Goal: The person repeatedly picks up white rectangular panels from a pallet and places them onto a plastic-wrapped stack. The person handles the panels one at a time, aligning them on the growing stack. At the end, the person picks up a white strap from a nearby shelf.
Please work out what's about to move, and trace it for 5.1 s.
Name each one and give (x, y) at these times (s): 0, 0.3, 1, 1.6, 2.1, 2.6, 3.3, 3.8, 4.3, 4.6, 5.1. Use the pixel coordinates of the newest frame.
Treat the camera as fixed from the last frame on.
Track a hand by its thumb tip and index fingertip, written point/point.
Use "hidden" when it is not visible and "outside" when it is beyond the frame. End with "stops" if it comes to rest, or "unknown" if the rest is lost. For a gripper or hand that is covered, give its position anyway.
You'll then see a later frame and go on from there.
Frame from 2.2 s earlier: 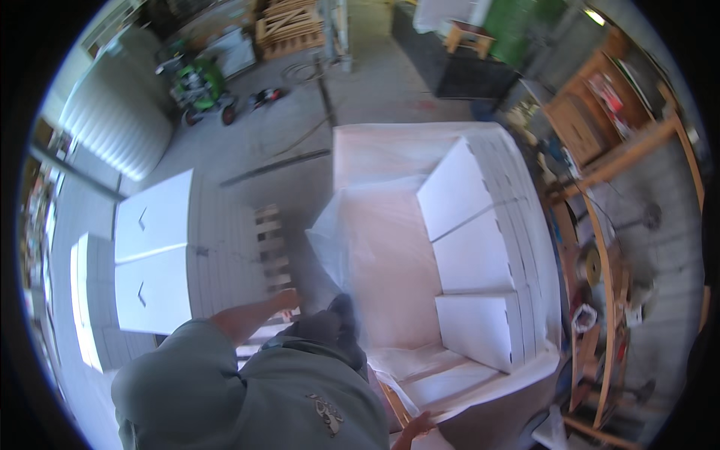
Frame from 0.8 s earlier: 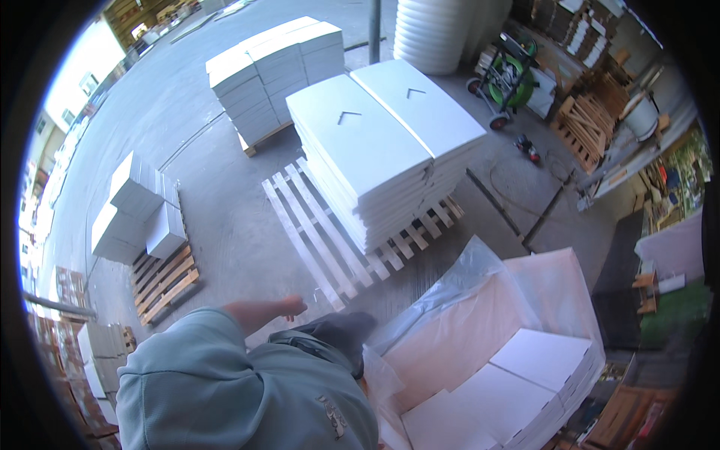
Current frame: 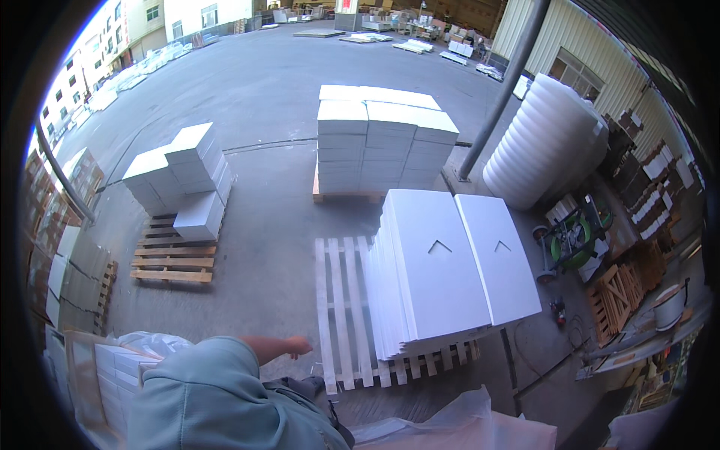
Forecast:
white flat rectangular box: (436, 259) (436, 259) (436, 259) (434, 257) (435, 259) (420, 273) (402, 291) (404, 291) (394, 316) (389, 349) (388, 397)
left hand: (311, 349)/(303, 354) (314, 343)/(307, 350) (318, 340)/(313, 343) (406, 196)/(397, 194) (410, 194)/(398, 194) (381, 205)/(367, 207) (374, 216)/(364, 231) (377, 214)/(364, 229) (356, 238)/(346, 253) (371, 263)/(353, 273) (396, 306)/(373, 307)
right hand: (387, 407)/(383, 413) (397, 394)/(392, 401) (460, 339)/(448, 348) (454, 331)/(437, 343) (454, 330)/(437, 343) (451, 344)/(437, 355) (451, 363)/(442, 371) (455, 354)/(444, 363) (463, 367)/(447, 373) (444, 408)/(425, 409) outside

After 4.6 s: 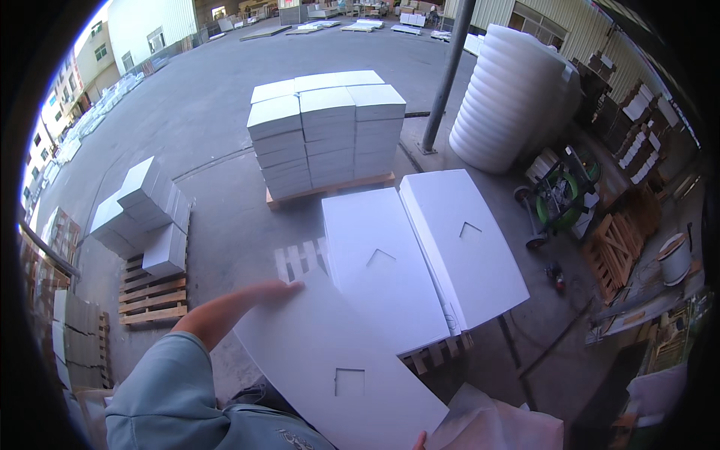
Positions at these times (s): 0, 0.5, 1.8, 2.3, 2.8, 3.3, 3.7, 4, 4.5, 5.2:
white flat rectangular box: (343, 373) (350, 422) (396, 445) (429, 431) (436, 426) (445, 441) (445, 448) outside outside outside
left hand: (301, 286)/(288, 297) (338, 330)/(318, 330) (447, 379)/(431, 375) (468, 363)/(451, 355) (471, 368)/(453, 363) (481, 381)/(464, 380) (492, 413)/(473, 411) outside/(469, 449) outside outside
right hand: (424, 423)/(405, 423) outside outside outside outside outside outside/(429, 445) outside outside outside

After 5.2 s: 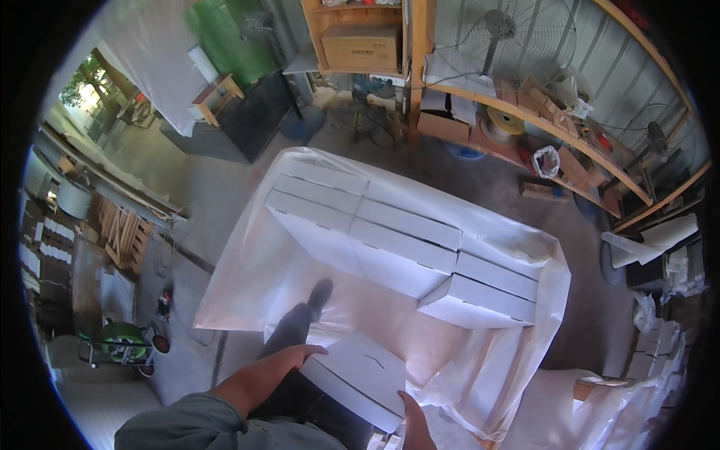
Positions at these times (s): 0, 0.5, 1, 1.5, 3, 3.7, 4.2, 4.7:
white flat rectangular box: (358, 377) (360, 375) (365, 339) (380, 330) (392, 285) stops
left hand: (327, 353)/(326, 361) (336, 354)/(342, 364) (328, 315)/(337, 325) (345, 298)/(354, 306) (283, 301)/(285, 304) (276, 390)/(278, 393) (270, 390)/(275, 395) (270, 410)/(278, 413)
right hand: (402, 390)/(392, 393) (396, 393)/(391, 403) (406, 362)/(407, 373) (423, 334)/(422, 346) (417, 321)/(408, 326) (422, 404)/(418, 406) (411, 401)/(413, 404) (376, 383)/(384, 383)

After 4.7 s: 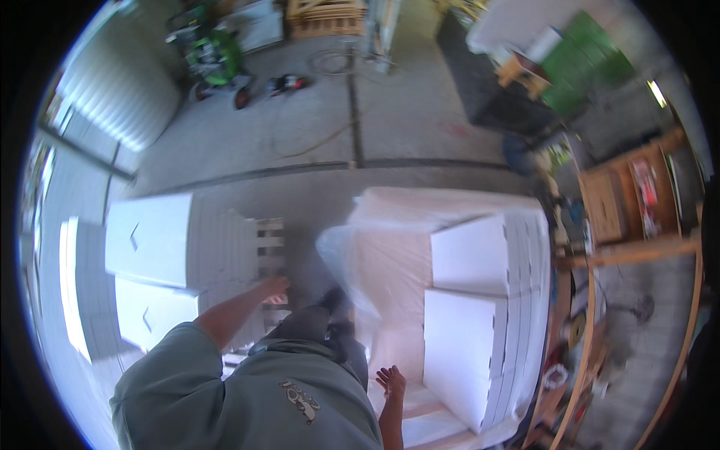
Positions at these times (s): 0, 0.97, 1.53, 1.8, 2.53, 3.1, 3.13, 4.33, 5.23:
white paper card with a circled mark: hidden hidden hidden hidden (205, 282) (284, 380) (288, 380) (489, 381) (506, 384)
left hand: (289, 284)/(288, 291) (278, 406)/(284, 408) (254, 410)/(259, 409) (258, 422)/(265, 420) (263, 431)/(270, 430) (258, 381)/(267, 379) (269, 380)/(277, 379) (300, 357)/(301, 360) (268, 358)/(267, 360)
right hand: (394, 367)/(389, 369) (391, 371)/(396, 367) (306, 334)/(311, 332) (233, 315)/(237, 304) (211, 288)/(214, 290) (296, 378)/(301, 376) (302, 383)/(308, 381) (487, 391)/(487, 388) (507, 394)/(511, 392)

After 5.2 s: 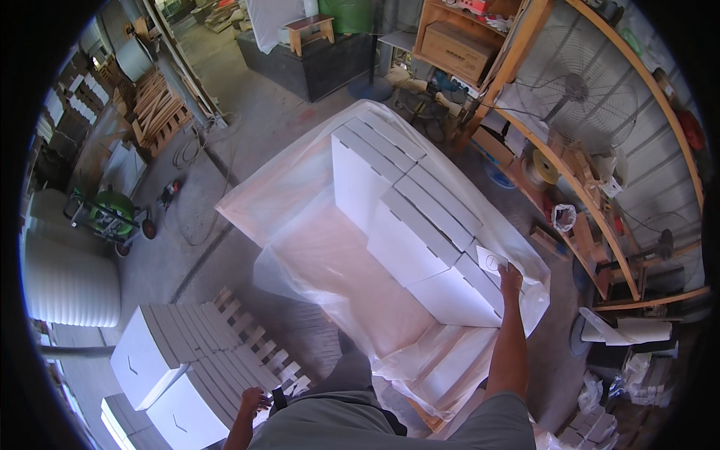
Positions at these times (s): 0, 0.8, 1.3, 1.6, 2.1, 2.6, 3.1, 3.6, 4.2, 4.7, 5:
white flat rectangular box: (189, 416) (189, 416) (189, 416) (189, 416) (189, 416) (189, 416) (189, 416) (189, 417) (192, 421) (209, 432) (210, 432)
left hand: (259, 388)/(264, 392) (264, 390)/(267, 393) (265, 389)/(269, 392) (266, 389)/(270, 391) (274, 405)/(284, 410) (264, 447)/(272, 447) (200, 448)/(207, 449) (171, 437)/(176, 442) (178, 443)/(186, 448) outside outside
right hand: (499, 267)/(505, 262) (492, 260)/(496, 256) (486, 260)/(492, 256) (489, 279)/(504, 276) (381, 350)/(381, 351) (295, 338)/(303, 340) (212, 389)/(227, 383) (218, 389)/(235, 388) (209, 390)/(223, 384) (218, 383)/(232, 377) (223, 381)/(236, 376)

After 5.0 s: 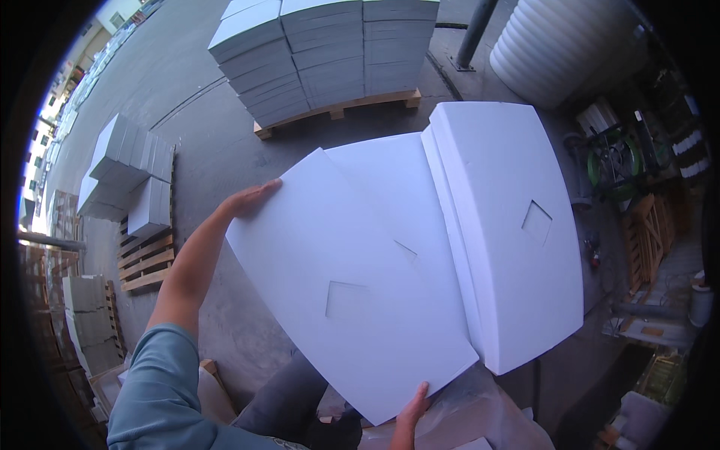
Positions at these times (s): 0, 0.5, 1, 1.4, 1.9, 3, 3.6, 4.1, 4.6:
white flat rectangular box: (347, 292) (338, 339) (346, 415) (348, 440) outside (462, 422) (460, 409) (457, 431) outside
left hand: (281, 181)/(277, 196) (235, 244)/(246, 252) (234, 326)/(230, 327) (286, 369)/(269, 361) (379, 424)/(361, 411) (516, 362)/(497, 358) (510, 359)/(494, 350) (513, 412)/(494, 408) outside
right hand: (425, 384)/(417, 382) (426, 390)/(417, 394) (437, 449)/(423, 444) outside outside outside (440, 432)/(428, 428) outside outside

